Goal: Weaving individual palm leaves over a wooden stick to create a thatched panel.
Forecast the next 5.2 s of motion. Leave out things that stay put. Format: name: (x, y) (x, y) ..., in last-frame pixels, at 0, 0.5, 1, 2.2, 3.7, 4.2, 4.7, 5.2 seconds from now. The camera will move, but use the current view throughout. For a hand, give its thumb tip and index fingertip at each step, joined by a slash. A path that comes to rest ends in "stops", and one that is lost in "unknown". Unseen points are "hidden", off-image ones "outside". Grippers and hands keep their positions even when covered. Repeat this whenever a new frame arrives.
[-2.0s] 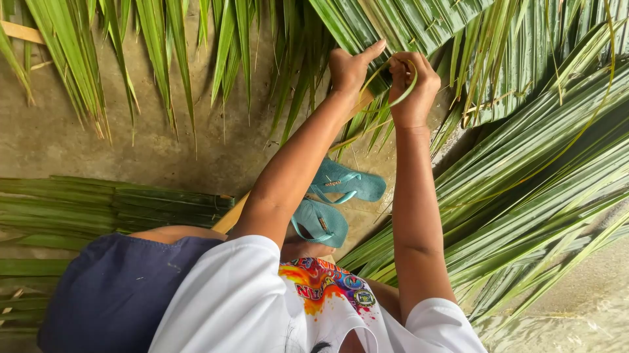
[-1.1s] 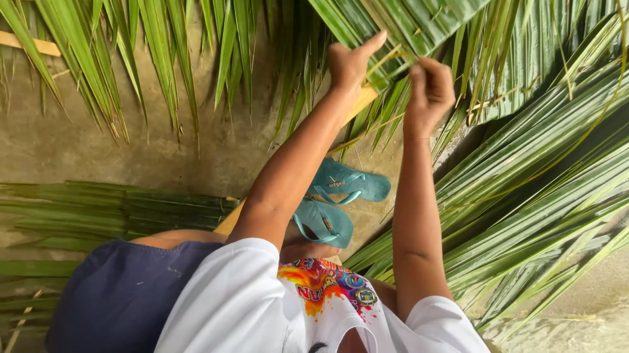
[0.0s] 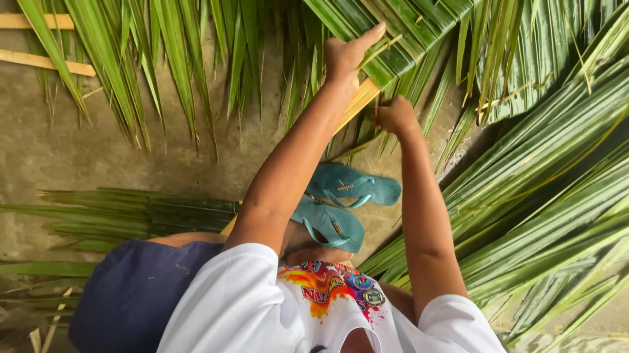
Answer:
thatched palm panel on wooden stick: (385, 24) (383, 26) (382, 28) (388, 37) (386, 42) (387, 45) (397, 37) (390, 37)
thin stitching strip: (371, 135) (379, 124) (376, 131) (367, 140) (371, 140) (375, 138) (396, 116) (390, 76)
left hand: (381, 30)/(369, 49) (378, 32)/(367, 47) (378, 42)/(362, 65) (377, 68)/(370, 76) (375, 67)/(368, 78) (376, 67)/(360, 88) (389, 53)/(362, 76) (386, 63)/(375, 67)
right hand: (373, 114)/(374, 122) (397, 80)/(401, 81) (389, 64)/(388, 76) (379, 82)/(379, 95) (394, 96)/(385, 103) (383, 115)/(385, 132) (428, 81)/(418, 86) (410, 77)/(402, 81)

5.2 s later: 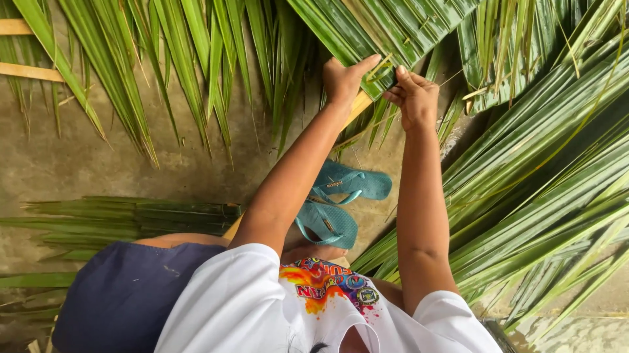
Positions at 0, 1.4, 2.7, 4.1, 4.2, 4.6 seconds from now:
thatched palm panel on wooden stick: (378, 29) (361, 21) (417, 36) stops
thin stitching strip: (383, 69) (382, 63) (407, 128) hidden hidden hidden
small bunch of green palm leaves: hidden hidden hidden (484, 147) (485, 143) (490, 128)
left hand: (376, 56)/(365, 60) (376, 45)/(358, 70) (346, 60)/(335, 67) (501, 134)/(501, 134) (502, 128)/(503, 124) (511, 107)/(513, 102)
right hand: (402, 68)/(394, 73) (388, 27)/(389, 14) (493, 144)/(521, 143) (521, 133)/(553, 141) (512, 133)/(550, 143) (509, 176)/(513, 164)

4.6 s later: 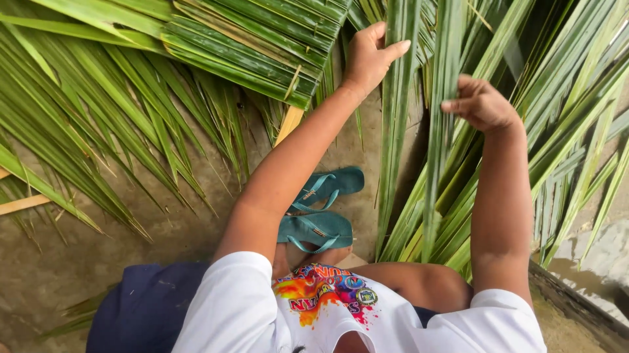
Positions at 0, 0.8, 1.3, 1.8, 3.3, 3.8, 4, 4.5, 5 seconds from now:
small bunch of green palm leaves: (398, 74) (376, 63) (393, 85) (404, 77) (395, 65) (382, 58) (370, 58) (254, 103) (290, 114)
left hand: (405, 46)/(403, 41) (378, 38)/(378, 36) (394, 47)/(398, 44) (410, 49)/(401, 62) (387, 42)/(387, 44) (371, 37)/(369, 36) (358, 36)/(356, 33) (189, 92)/(171, 85) (266, 103)/(257, 102)
right hand: (447, 106)/(442, 94) (441, 133)/(442, 113) (440, 78)/(469, 74) (460, 81)/(460, 74) (408, 92)/(408, 85) (400, 88)/(405, 86) (390, 89)/(390, 83) (306, 125)/(302, 122) (316, 126)/(322, 123)

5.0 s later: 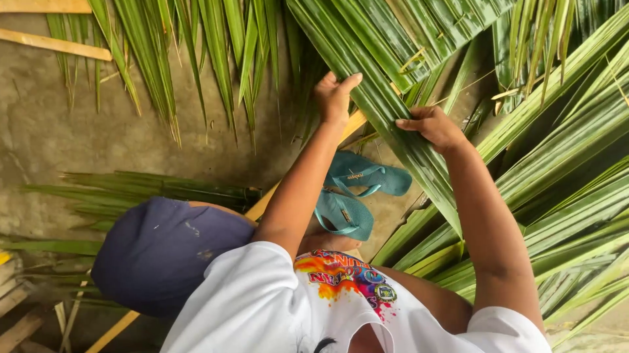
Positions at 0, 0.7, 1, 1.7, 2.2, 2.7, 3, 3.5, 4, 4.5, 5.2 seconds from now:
thatched palm panel on wooden stick: (418, 27) (418, 27) (418, 27) (418, 27) (418, 27) (428, 42) (429, 42) (424, 40) (424, 36) (427, 40) (420, 36)
small bunch of green palm leaves: (378, 98) (374, 86) (375, 76) (378, 77) (377, 81) (375, 74) (368, 69) (362, 60) (356, 55) stops
single long green palm leaf: hidden (367, 89) (386, 140) (367, 162) (387, 158) stops
left hand: (362, 75)/(352, 70) (360, 76)/(357, 74) (356, 110)/(345, 125) (366, 55)/(346, 85) (381, 83)/(376, 84) (383, 79)/(359, 88) (385, 83)/(379, 84) (379, 81)/(363, 89) (362, 76)/(367, 84) (312, 24)/(304, 23) (394, 77)/(373, 91)
right hand: (398, 123)/(403, 123) (394, 108)/(395, 104) (393, 109)/(396, 107) (395, 109)/(396, 104) (394, 113)/(405, 101) (391, 124)/(404, 108) (391, 111)/(399, 104) (389, 91)/(393, 102) (393, 89)/(390, 97) (393, 94)/(392, 97) (401, 87)/(393, 91)

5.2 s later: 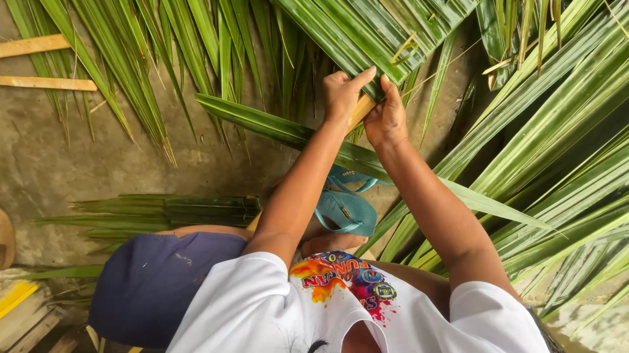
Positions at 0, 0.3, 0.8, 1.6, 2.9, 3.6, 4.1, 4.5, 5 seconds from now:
left hand: (378, 69)/(357, 85) (365, 66)/(351, 85) (360, 70)/(352, 82) (371, 64)/(354, 79) (364, 68)/(350, 83) (390, 75)/(365, 78) (381, 73)/(363, 74) (377, 68)/(362, 79) (374, 71)/(373, 71)
right hand: (386, 78)/(379, 83) (391, 75)/(377, 73) (375, 75)/(370, 76) (372, 94)/(363, 80) (390, 92)/(388, 93) (389, 87)/(390, 96) (380, 98)/(377, 98) (386, 95)/(382, 92) (382, 98)/(373, 95)

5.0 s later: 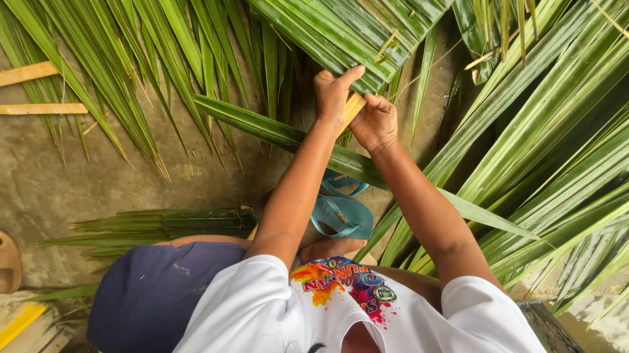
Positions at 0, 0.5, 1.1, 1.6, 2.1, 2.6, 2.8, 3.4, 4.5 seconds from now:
thatched palm panel on wooden stick: (371, 25) (373, 27) (374, 25) (371, 27) (367, 21) (367, 21) (367, 19) (346, 13) (343, 15)
thin stitching strip: (425, 72) (425, 72) (425, 72) (425, 72) (425, 72) (425, 72) (425, 72) (425, 72) (417, 96)
small bunch of green palm leaves: (322, 47) (326, 48) (329, 43) (332, 45) (325, 41) (322, 42) (323, 40) (305, 30) (304, 34)
left hand: (358, 70)/(356, 70) (357, 66)/(337, 80) (363, 65)/(357, 78) (357, 66)/(359, 67) (354, 61)/(353, 65) (363, 58)/(346, 77) (363, 55)/(343, 77) (340, 45)/(333, 49) (342, 47)/(333, 52)
right hand: (368, 96)/(358, 93) (360, 105)/(356, 105) (376, 91)/(368, 101) (389, 73)/(385, 77) (375, 59)/(372, 61) (375, 55)/(376, 60) (379, 59)/(374, 61) (364, 46)/(366, 38) (383, 74)/(384, 67)

